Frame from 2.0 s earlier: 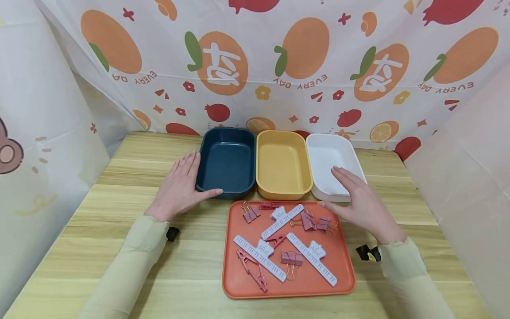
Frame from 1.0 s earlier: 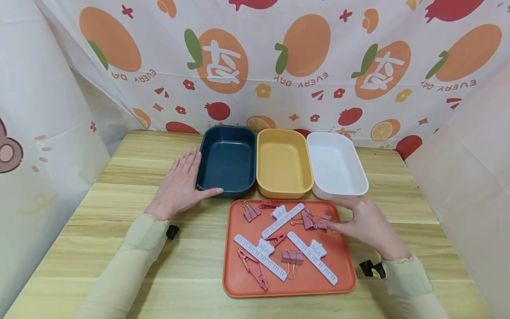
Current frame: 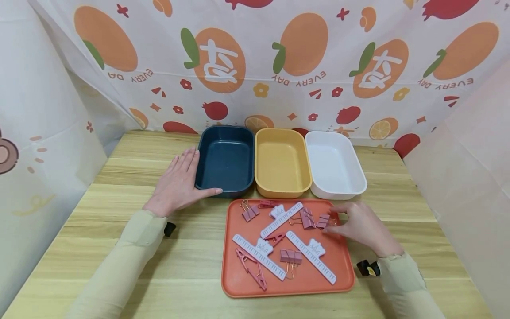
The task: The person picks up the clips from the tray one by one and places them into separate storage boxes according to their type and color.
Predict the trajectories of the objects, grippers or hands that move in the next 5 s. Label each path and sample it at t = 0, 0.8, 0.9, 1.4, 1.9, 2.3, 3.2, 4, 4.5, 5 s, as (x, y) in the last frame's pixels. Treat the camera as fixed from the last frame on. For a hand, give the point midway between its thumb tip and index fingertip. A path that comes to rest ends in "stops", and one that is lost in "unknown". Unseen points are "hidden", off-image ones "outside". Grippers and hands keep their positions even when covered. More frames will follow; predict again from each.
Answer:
pink binder clip: (323, 222) (324, 219) (324, 217) (322, 212) (320, 210) (317, 206) (302, 202) (279, 177) (267, 158) (254, 155)
right hand: (313, 223) (313, 223) (313, 221) (313, 216) (309, 213) (306, 209) (289, 205) (267, 179) (254, 160) (242, 156)

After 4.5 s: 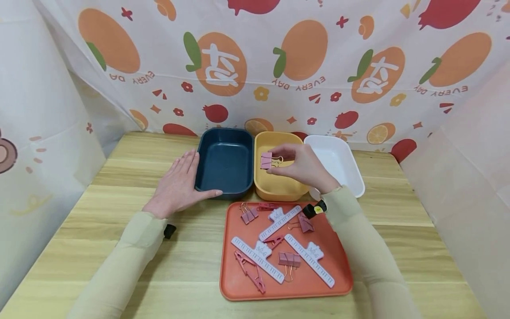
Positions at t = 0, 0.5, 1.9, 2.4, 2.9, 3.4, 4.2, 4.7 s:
pink binder clip: (267, 160) (254, 157) (225, 143) (216, 149) stops
right hand: (254, 162) (242, 158) (213, 144) (211, 138) (216, 139) (220, 139) (231, 140) (238, 145)

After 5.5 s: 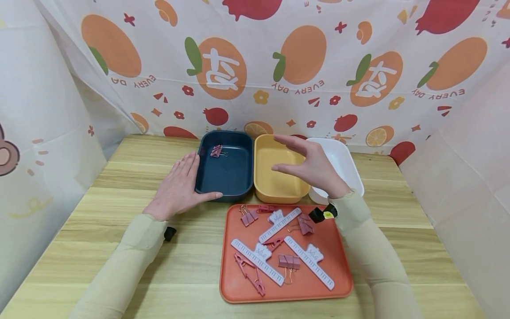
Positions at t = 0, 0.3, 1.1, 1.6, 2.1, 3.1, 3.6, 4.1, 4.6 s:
right hand: (261, 152) (267, 155) (278, 162) (283, 168) (286, 170) (288, 184) (290, 191) (293, 197) (294, 206)

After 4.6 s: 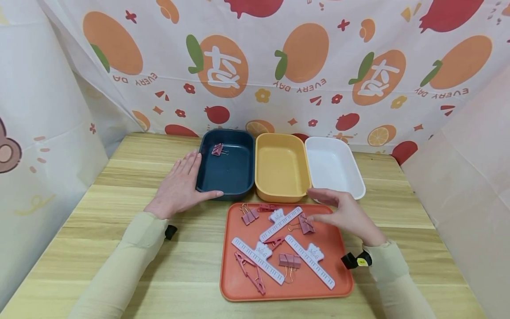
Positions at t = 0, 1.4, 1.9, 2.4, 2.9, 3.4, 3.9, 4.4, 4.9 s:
right hand: (295, 205) (290, 222) (289, 223) stops

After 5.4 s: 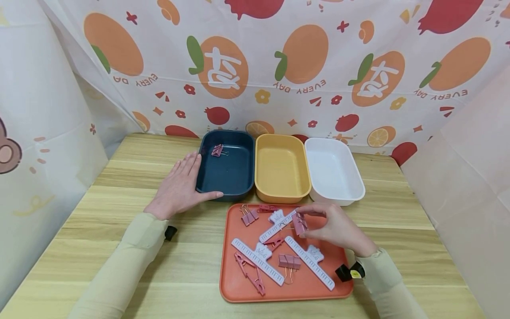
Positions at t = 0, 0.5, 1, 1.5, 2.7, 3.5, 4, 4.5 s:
pink binder clip: (300, 224) (299, 224) (296, 220) (292, 217) (286, 211) (284, 207) (283, 195) (282, 191)
right hand: (284, 223) (284, 223) (282, 219) (278, 217) (272, 212) (269, 207) (269, 196) (267, 191)

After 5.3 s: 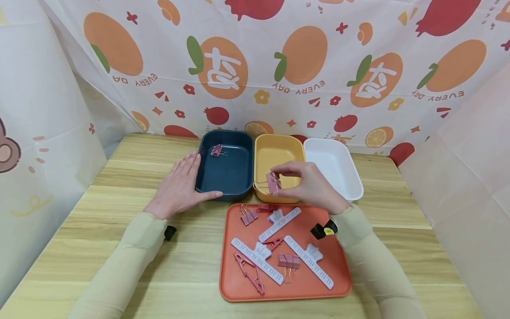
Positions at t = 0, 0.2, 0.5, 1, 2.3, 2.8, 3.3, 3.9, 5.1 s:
pink binder clip: (273, 183) (270, 179) (267, 178) (261, 178) (246, 158) (239, 150) (239, 148) (238, 163) (238, 163)
right hand: (258, 182) (255, 179) (252, 176) (245, 177) (230, 156) (223, 148) (222, 145) (224, 143) (227, 148)

